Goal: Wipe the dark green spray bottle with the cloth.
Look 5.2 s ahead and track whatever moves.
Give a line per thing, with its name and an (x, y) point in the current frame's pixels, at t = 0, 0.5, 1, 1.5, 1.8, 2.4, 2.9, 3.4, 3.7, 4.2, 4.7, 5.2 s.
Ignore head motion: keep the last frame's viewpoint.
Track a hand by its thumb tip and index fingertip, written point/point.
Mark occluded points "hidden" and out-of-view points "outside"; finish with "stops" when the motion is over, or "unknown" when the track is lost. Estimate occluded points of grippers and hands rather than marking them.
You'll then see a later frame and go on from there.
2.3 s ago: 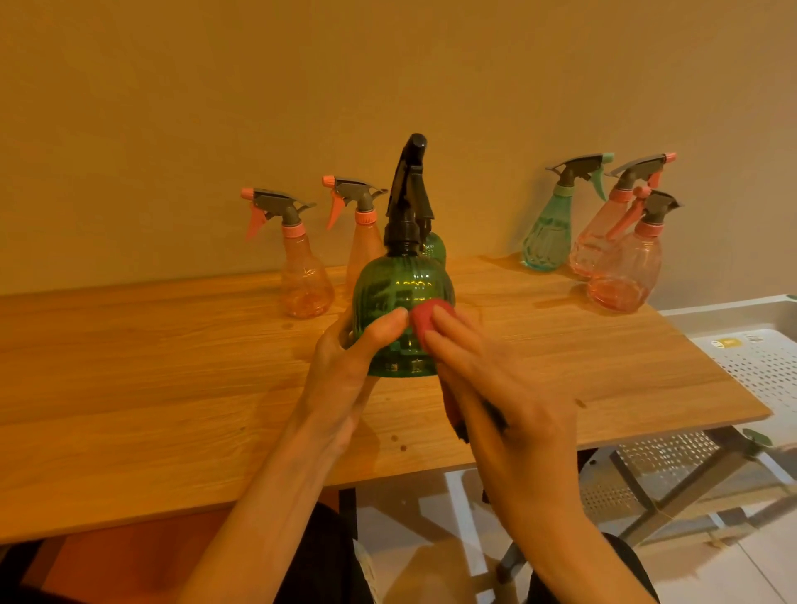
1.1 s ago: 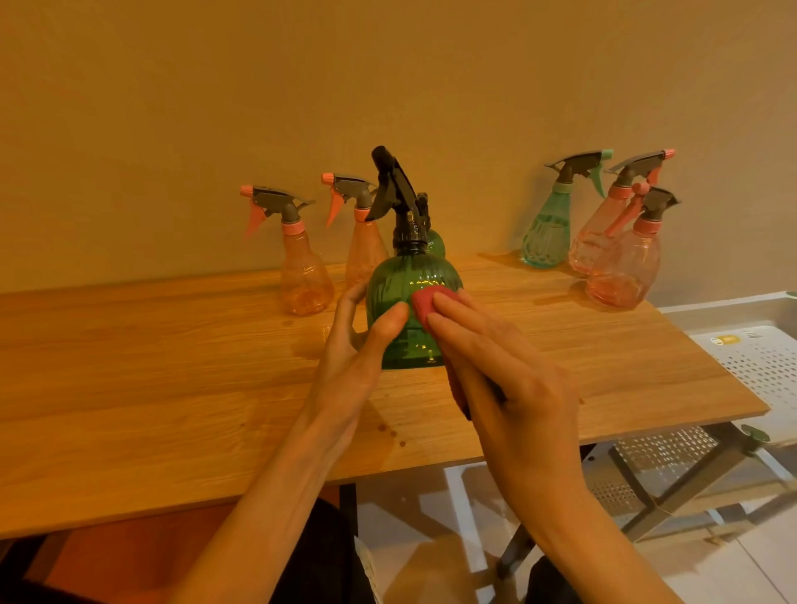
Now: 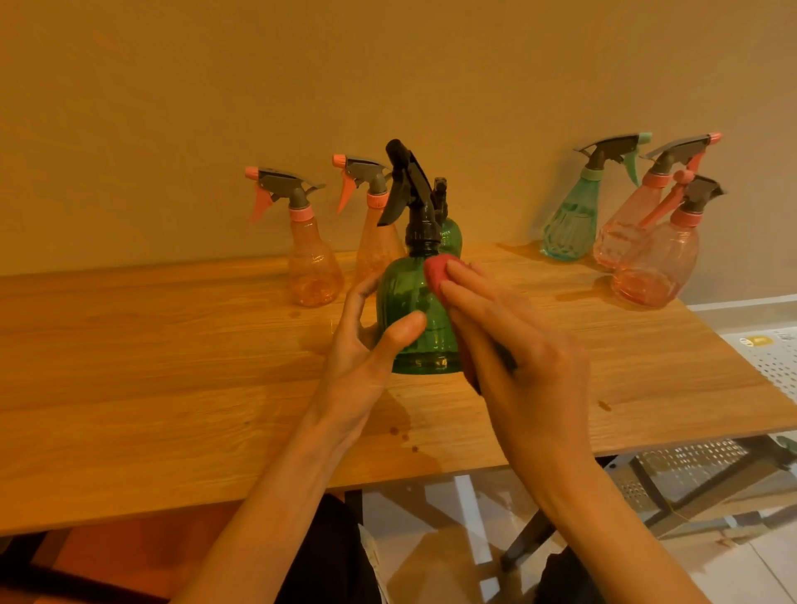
dark green spray bottle with black trigger: (420, 280) (416, 280) (422, 294) (409, 270) (411, 269) (421, 271) (415, 274) (414, 275) (408, 273) (416, 292) (407, 294) (411, 273)
red cloth with black strap: (440, 276) (432, 255) (427, 262) (432, 328) (433, 323) (449, 306) (439, 299) (437, 295) (432, 329) (424, 259) (420, 280) (458, 323)
left hand: (425, 327)/(398, 277) (417, 327)/(393, 274) (439, 341)/(400, 279) (410, 314)/(389, 267) (429, 312)/(391, 270) (423, 315)/(404, 279) (422, 322)/(401, 278) (437, 317)/(397, 273) (417, 318)/(391, 271) (423, 340)/(398, 284) (441, 330)/(401, 280) (429, 317)/(398, 279)
right hand: (451, 322)/(447, 276) (449, 289)/(435, 248) (454, 276)/(425, 251) (444, 376)/(434, 331) (448, 370)/(439, 326) (451, 349)/(456, 308) (451, 347)/(445, 301) (449, 347)/(439, 298) (446, 380)/(433, 328) (450, 272)/(423, 251) (438, 327)/(423, 281) (472, 360)/(464, 314)

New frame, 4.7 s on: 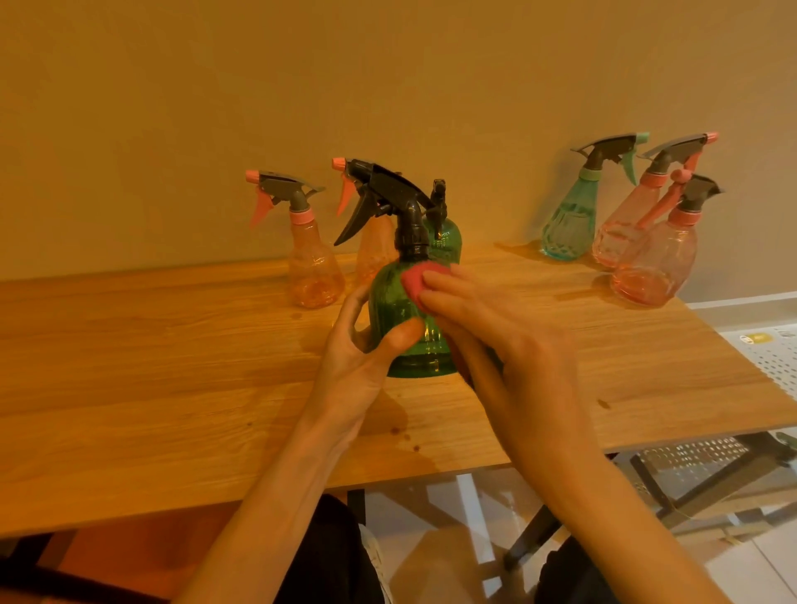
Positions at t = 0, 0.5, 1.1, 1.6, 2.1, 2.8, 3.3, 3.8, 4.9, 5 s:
dark green spray bottle with black trigger: (407, 295) (411, 275) (422, 277) (412, 271) (411, 265) (420, 290) (410, 272) (426, 269) (418, 271) (420, 276)
red cloth with black strap: (420, 281) (458, 323) (445, 345) (441, 339) (442, 336) (443, 276) (441, 321) (449, 333) (441, 325) (445, 289)
left hand: (441, 331)/(401, 281) (429, 318)/(399, 280) (433, 313)/(394, 266) (425, 310)/(388, 265) (421, 310)/(388, 259) (428, 341)/(398, 274) (419, 327)/(391, 267) (429, 314)/(412, 280) (423, 315)/(402, 271) (430, 315)/(404, 271)
right hand: (438, 327)/(423, 283) (472, 360)/(464, 315) (463, 388)/(451, 345) (455, 392)/(442, 342) (459, 388)/(445, 338) (470, 294)/(443, 266) (461, 367)/(446, 322) (464, 378)/(454, 335) (458, 373)/(442, 328) (465, 340)/(449, 294)

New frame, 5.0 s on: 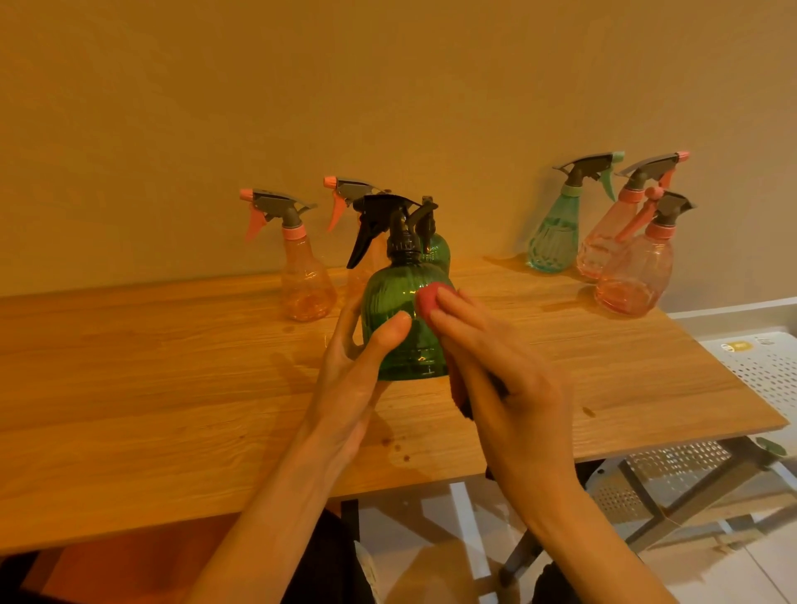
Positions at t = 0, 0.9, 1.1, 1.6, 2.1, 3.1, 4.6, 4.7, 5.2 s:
dark green spray bottle with black trigger: (407, 289) (412, 294) (417, 300) (411, 283) (421, 291) (413, 291) (413, 293) (415, 292) (427, 294)
red cloth with black strap: (430, 301) (438, 305) (437, 276) (446, 348) (447, 344) (436, 326) (441, 341) (441, 356) (441, 349)
left hand: (416, 326)/(392, 284) (419, 337)/(399, 288) (420, 340)/(402, 289) (413, 322)/(395, 286) (433, 325)/(408, 297) (409, 329)/(407, 298) (412, 329)/(409, 301) (410, 327)/(411, 300) (437, 337)/(409, 300)
right hand: (448, 350)/(434, 306) (462, 335)/(445, 300) (462, 302)/(443, 266) (463, 392)/(451, 351) (461, 381)/(456, 344) (454, 373)/(442, 332) (464, 381)/(449, 342) (461, 400)/(449, 360) (458, 392)/(451, 352)

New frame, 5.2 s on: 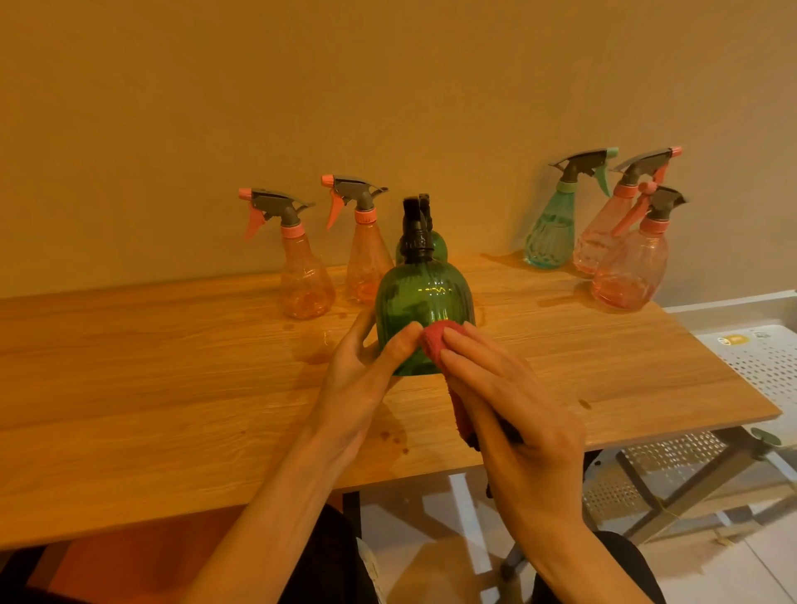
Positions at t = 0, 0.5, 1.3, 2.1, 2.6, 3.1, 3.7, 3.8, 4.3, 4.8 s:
dark green spray bottle with black trigger: (423, 289) (419, 303) (415, 288) (429, 323) (433, 324) (434, 325) (443, 330) (441, 330) (444, 328) (444, 319)
red cloth with black strap: (437, 341) (427, 264) (435, 330) (450, 267) (438, 277) (447, 272) (443, 270) (442, 270) (448, 271) (473, 276)
left hand: (433, 329)/(406, 295) (408, 341)/(409, 309) (404, 329)/(405, 300) (425, 367)/(416, 312) (414, 363)/(422, 313) (443, 368)/(429, 318) (454, 366)/(432, 311) (454, 369)/(433, 314) (458, 373)/(436, 310) (439, 356)/(430, 325)
right hand: (454, 383)/(447, 345) (459, 284)/(435, 255) (442, 380)/(444, 333) (477, 304)/(463, 265) (470, 315)/(444, 280) (481, 308)/(455, 272) (479, 307)/(457, 269) (479, 305)/(454, 269) (486, 305)/(461, 270) (499, 301)/(482, 267)

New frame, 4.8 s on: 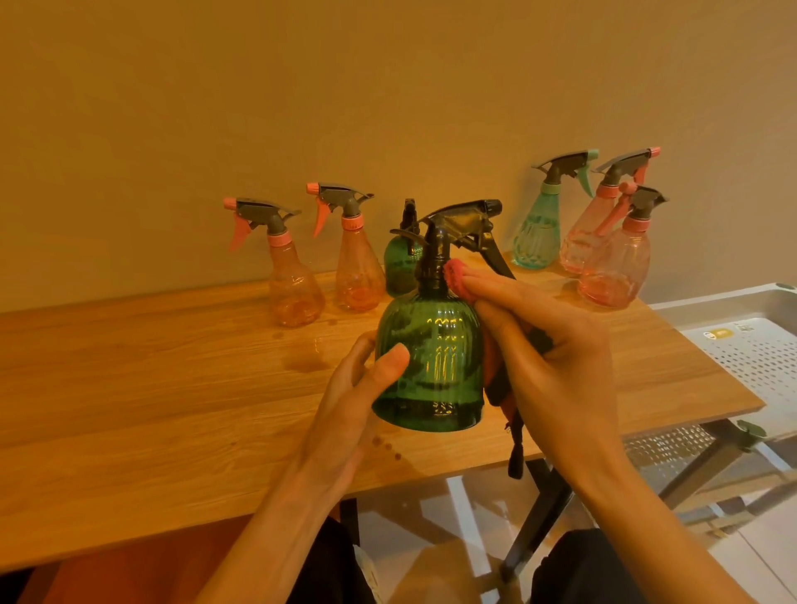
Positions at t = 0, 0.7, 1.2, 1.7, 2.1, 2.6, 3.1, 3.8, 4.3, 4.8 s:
dark green spray bottle with black trigger: (430, 324) (419, 330) (417, 337) (422, 345) (427, 348) (430, 351) (431, 350) (421, 344) (418, 346) (415, 349)
red cloth with black strap: (457, 280) (435, 292) (436, 281) (424, 275) (429, 271) (457, 244) (447, 257) (422, 249) (405, 253) (431, 243)
left hand: (424, 361)/(417, 329) (449, 394)/(421, 329) (447, 400)/(413, 331) (456, 402)/(414, 311) (461, 407)/(421, 314) (465, 414)/(418, 315) (471, 418)/(421, 310) (465, 395)/(416, 303) (453, 399)/(409, 309) (444, 400)/(403, 312)
right hand: (483, 305)/(465, 271) (462, 325)/(441, 288) (465, 318)/(446, 278) (447, 326)/(430, 274) (451, 325)/(436, 272) (466, 278)/(469, 248) (440, 290)/(456, 246) (438, 302)/(429, 250) (434, 305)/(411, 253) (455, 290)/(441, 238)

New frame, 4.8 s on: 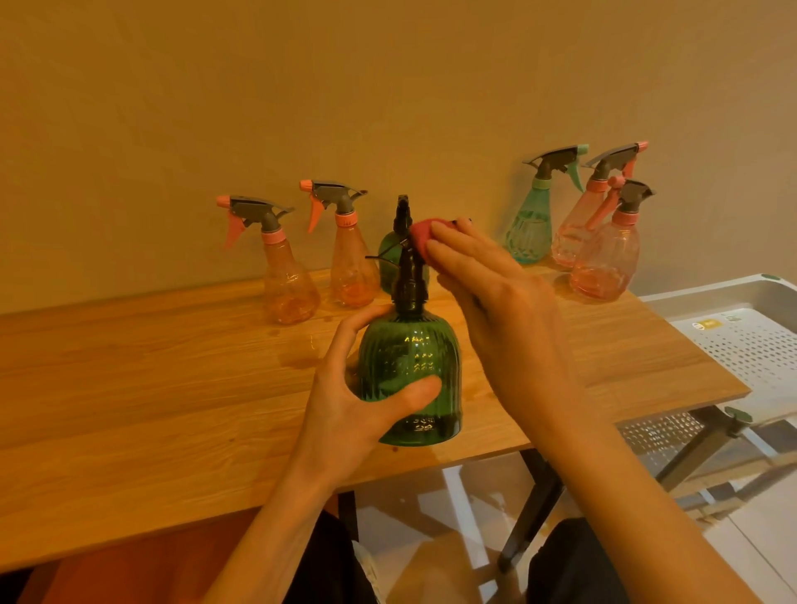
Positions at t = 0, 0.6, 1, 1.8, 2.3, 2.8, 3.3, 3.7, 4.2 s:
dark green spray bottle with black trigger: (410, 341) (415, 344) (416, 344) (428, 357) (430, 360) (423, 348) (410, 342) (418, 352) (413, 354)
red cloth with black strap: (425, 238) (437, 241) (453, 261) (460, 243) (475, 237) (461, 259) (480, 275) (480, 223) (480, 233)
left hand: (439, 390)/(398, 306) (447, 396)/(402, 306) (451, 397)/(404, 305) (465, 417)/(421, 319) (465, 422)/(424, 322) (455, 408)/(414, 308) (440, 399)/(397, 302) (439, 416)/(407, 316) (434, 418)/(405, 318)
right hand: (449, 284)/(434, 233) (456, 294)/(443, 239) (464, 318)/(456, 263) (480, 292)/(469, 239) (490, 279)/(488, 231) (483, 316)/(471, 258) (494, 320)/(487, 271) (498, 259)/(493, 212) (501, 264)/(493, 220)

